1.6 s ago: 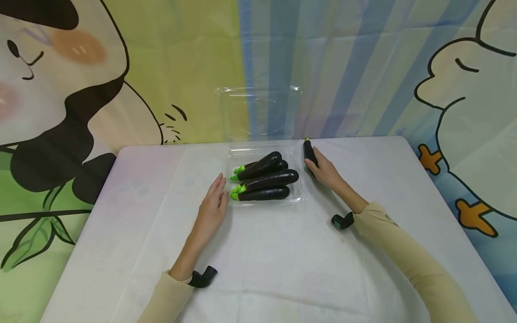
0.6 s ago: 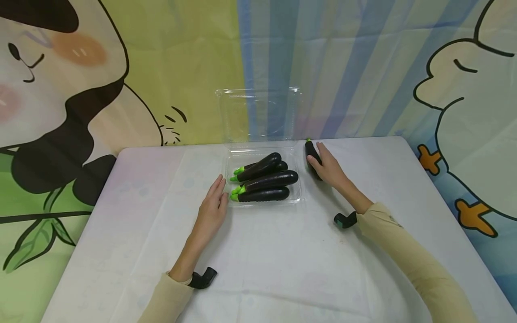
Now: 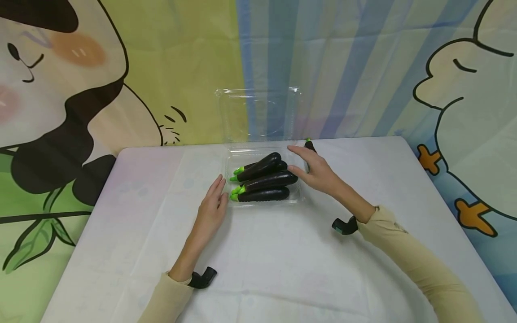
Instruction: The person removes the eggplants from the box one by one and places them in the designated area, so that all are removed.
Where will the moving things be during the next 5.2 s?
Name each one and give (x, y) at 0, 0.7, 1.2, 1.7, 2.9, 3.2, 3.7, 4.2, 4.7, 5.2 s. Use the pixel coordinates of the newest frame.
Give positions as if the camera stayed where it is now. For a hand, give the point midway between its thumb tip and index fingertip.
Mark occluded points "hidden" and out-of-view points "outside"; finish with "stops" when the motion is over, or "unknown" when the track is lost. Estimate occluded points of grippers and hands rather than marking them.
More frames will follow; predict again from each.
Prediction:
dark purple eggplant with green stem: (270, 181) (270, 181) (263, 183) (263, 184) (266, 180) (269, 176) (281, 169) (294, 163) (307, 156) (314, 152)
right hand: (287, 158) (270, 177) (265, 177) (262, 183) (266, 180) (270, 176) (284, 169) (297, 165) (310, 159) (317, 154)

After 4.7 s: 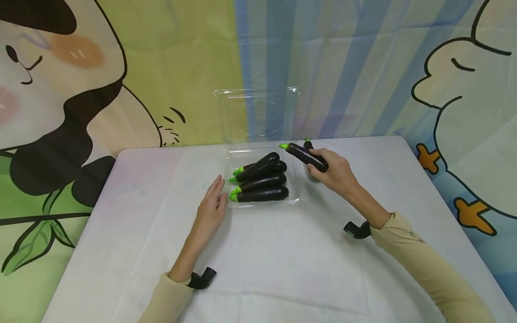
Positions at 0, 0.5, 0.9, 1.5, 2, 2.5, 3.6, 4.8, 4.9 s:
dark purple eggplant with green stem: (305, 156) (313, 152) (315, 151) (324, 149) (329, 150) (332, 149) (336, 148) (331, 153) (331, 154)
right hand: (309, 159) (315, 154) (318, 151) (324, 152) (330, 152) (334, 152) (333, 150) stops

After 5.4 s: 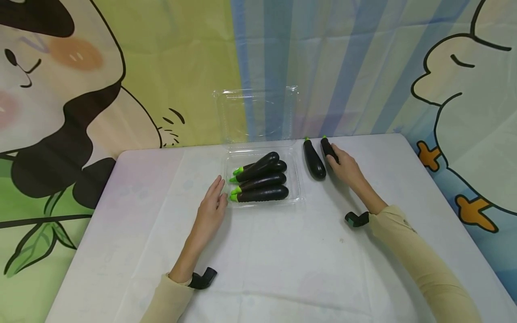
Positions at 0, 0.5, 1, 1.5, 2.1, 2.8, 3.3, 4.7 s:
right hand: (330, 148) (330, 150) (328, 151) (327, 144) (287, 157) (264, 159) (246, 171) (247, 175)

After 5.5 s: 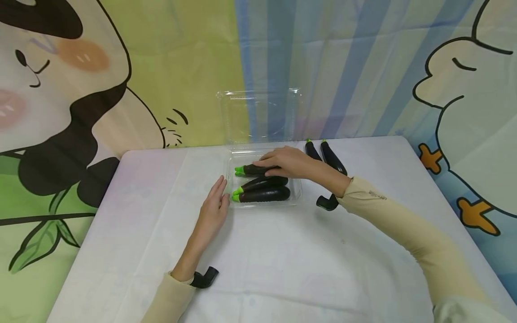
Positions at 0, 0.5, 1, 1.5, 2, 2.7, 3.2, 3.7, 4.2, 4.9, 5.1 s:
dark purple eggplant with green stem: (261, 170) (268, 167) (271, 167) (283, 165) (288, 165) (310, 160) (323, 159) (334, 160) (344, 157) (351, 153) (351, 153)
right hand: (258, 171) (266, 170) (270, 168) (284, 165) (288, 168) (311, 163) (324, 164) (337, 163) (345, 161) (354, 152) (354, 151)

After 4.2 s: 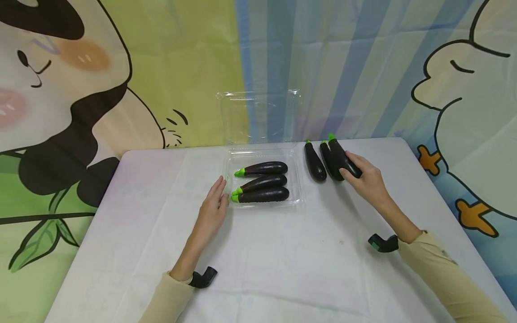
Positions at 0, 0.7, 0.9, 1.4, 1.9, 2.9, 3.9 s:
right hand: (344, 162) (353, 153) (353, 152) (354, 153) (353, 155) stops

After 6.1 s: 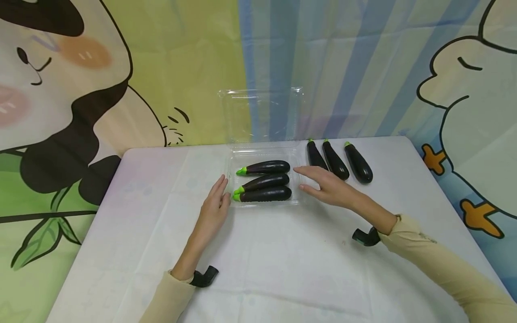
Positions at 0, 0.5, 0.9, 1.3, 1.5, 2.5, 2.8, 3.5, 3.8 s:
dark purple eggplant with green stem: (264, 195) (264, 195) (263, 195) (262, 196) (262, 196) (262, 196) (262, 196) (264, 177) (264, 176)
right hand: (296, 179) (282, 187) (265, 192) (260, 196) (261, 196) (261, 197) (261, 196) (265, 177) (263, 175)

